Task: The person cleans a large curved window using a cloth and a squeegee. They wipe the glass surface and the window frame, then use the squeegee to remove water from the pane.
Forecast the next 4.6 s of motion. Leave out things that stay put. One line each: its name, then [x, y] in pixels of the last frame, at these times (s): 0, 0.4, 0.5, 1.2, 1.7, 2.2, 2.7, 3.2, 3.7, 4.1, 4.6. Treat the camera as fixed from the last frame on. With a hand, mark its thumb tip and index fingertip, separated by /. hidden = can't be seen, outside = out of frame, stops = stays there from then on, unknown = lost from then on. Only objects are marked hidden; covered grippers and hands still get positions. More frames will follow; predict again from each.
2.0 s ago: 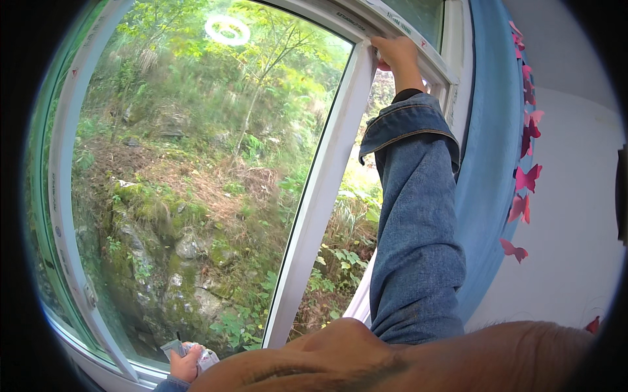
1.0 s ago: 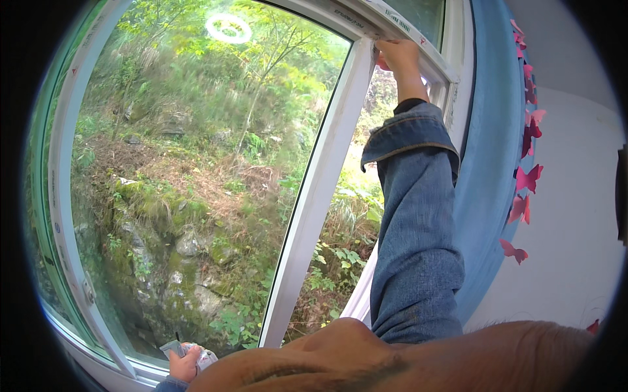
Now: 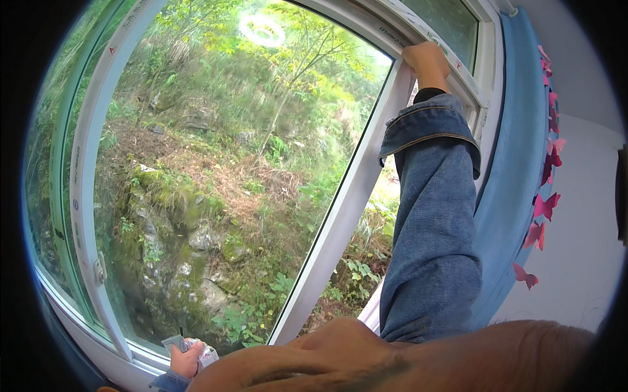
white cloth: [207, 356] [205, 357] [203, 359] [213, 359] [217, 363] [218, 365] [223, 364] [210, 369] [205, 365] stops
red-handled tool bunched with plastic film strips: [176, 343] [172, 342] [170, 346] [182, 346] [183, 349] [184, 351] [191, 352] [176, 356] [172, 351] stops
small silvery strip: hidden hidden hidden hidden [411, 73] [432, 128] [436, 86] hidden hidden hidden hidden
left hand: [199, 345]/[197, 344] [197, 344]/[193, 343] [195, 347]/[191, 346] [205, 349]/[199, 347] [205, 351]/[198, 349] [206, 352]/[198, 350] [213, 353]/[207, 350] [202, 355]/[197, 354] [196, 352]/[190, 352] stops
right hand: [414, 54]/[417, 61] [414, 55]/[416, 62] [412, 58]/[416, 66] [403, 57]/[408, 65] [419, 75]/[420, 80] [438, 119]/[437, 124] [427, 85]/[432, 82] [411, 57]/[419, 65] [411, 59]/[416, 71] stops

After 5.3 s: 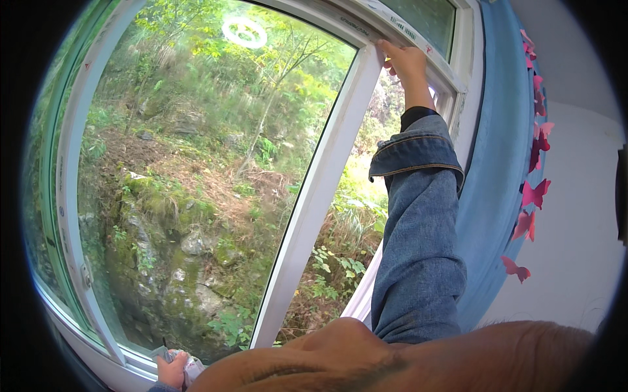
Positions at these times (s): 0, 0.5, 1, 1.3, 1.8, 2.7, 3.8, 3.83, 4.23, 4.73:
left hand: [184, 354]/[181, 355] [186, 352]/[182, 352] [187, 351]/[183, 352] [190, 351]/[186, 351] [191, 352]/[187, 352] [193, 352]/[188, 351] [184, 353]/[184, 359] [186, 353]/[186, 359] [195, 355]/[195, 359] [191, 356]/[191, 364]
right hand: [384, 47]/[387, 60] [387, 48]/[390, 58] [388, 45]/[393, 61] [387, 45]/[392, 56] [385, 43]/[392, 60] [384, 43]/[388, 40] [391, 51]/[394, 52] [390, 50]/[393, 51] [388, 44]/[391, 42] [387, 45]/[392, 47]

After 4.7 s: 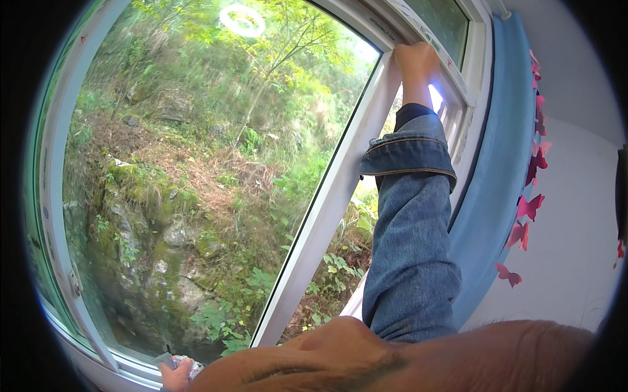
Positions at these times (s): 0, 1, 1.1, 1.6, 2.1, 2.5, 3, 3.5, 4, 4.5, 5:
white cloth: [195, 369] [191, 363] [194, 366] [187, 371] [177, 367] [209, 362] [243, 382] [235, 384] [227, 386] [207, 367] [171, 345]
red-handled tool bunched with plastic film strips: [166, 360] [159, 351] [164, 356] [154, 361] [145, 352] [171, 341] [206, 358] [197, 363] [187, 360] [160, 353] [135, 353]
small silvery strip: hidden hidden hidden hidden hidden [349, 213] [231, 358] [218, 362] hidden hidden hidden
left hand: [187, 361]/[187, 369] [183, 355]/[179, 358] [188, 359]/[185, 363] [179, 363]/[175, 364] [166, 353]/[163, 353] [195, 342]/[196, 338] [231, 357]/[234, 354] [205, 357]/[215, 349] [203, 354]/[208, 346] [183, 344]/[181, 342] [137, 328]/[141, 331]
right hand: [406, 52]/[410, 54] [406, 54]/[409, 61] [404, 52]/[410, 57] [410, 58]/[415, 60] [442, 116]/[443, 117] [361, 205]/[351, 205] [223, 331]/[219, 332] [227, 356]/[224, 355] [216, 365]/[197, 334] [224, 355]/[209, 313] [205, 369]/[203, 362]

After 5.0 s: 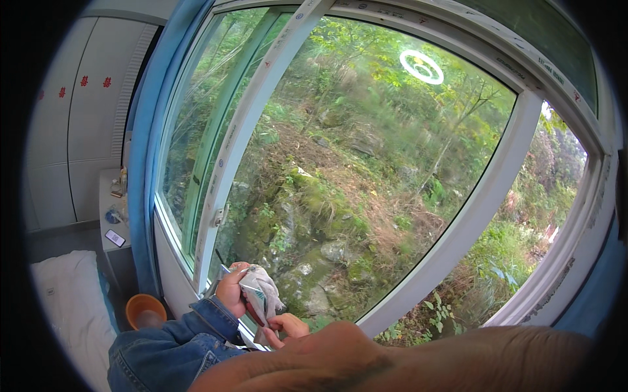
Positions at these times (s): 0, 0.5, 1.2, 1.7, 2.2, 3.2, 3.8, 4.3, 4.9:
white cloth: [261, 292] [261, 302] [402, 260] [521, 114] [286, 159] [283, 268] [287, 271] stops
red-handled tool bunched with plastic film strips: [228, 276] [231, 269] [219, 254] [214, 268] [234, 228] [255, 249] [258, 252] stops
left hand: [245, 265]/[246, 268] [254, 276]/[253, 276] [227, 249]/[233, 244] [226, 254]/[231, 254] [226, 205]/[240, 204] [281, 265]/[290, 257] [284, 267]/[293, 253] [286, 270]/[295, 255] [284, 273]/[294, 258]
right hand: [269, 326]/[273, 320] [261, 315]/[263, 291] [434, 243]/[438, 240] [540, 85]/[547, 97] [298, 131]/[296, 120] [531, 85]/[531, 83] stops

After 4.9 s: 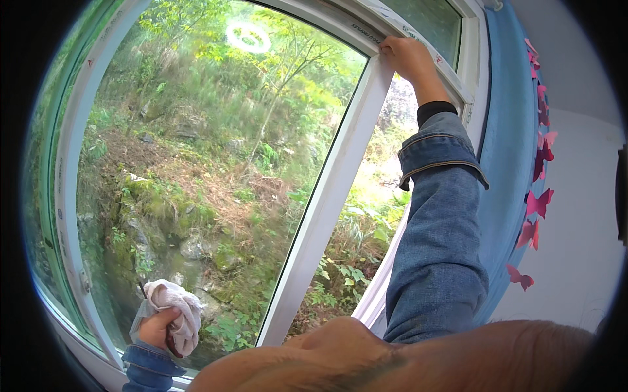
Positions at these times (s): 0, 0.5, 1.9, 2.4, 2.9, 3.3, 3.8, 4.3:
left hand: [175, 312]/[172, 291] [177, 312]/[175, 292] [184, 313]/[183, 295] stops

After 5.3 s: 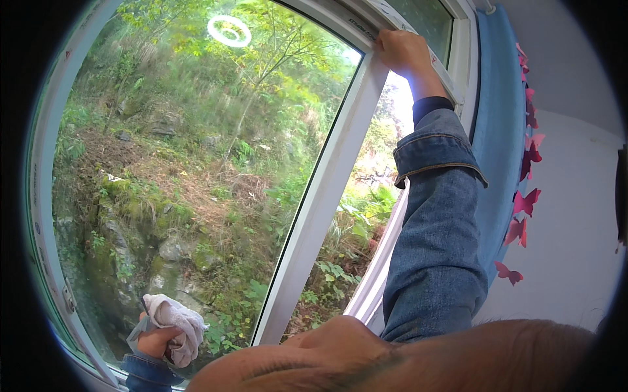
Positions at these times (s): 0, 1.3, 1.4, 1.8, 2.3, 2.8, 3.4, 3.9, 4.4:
right hand: [379, 45]/[384, 43] [381, 44]/[385, 43] [380, 42]/[386, 42] [381, 39]/[388, 44] [387, 45]/[390, 40] [380, 40]/[386, 43] [370, 30]/[374, 33] [412, 58]/[408, 59] [372, 34]/[374, 51]

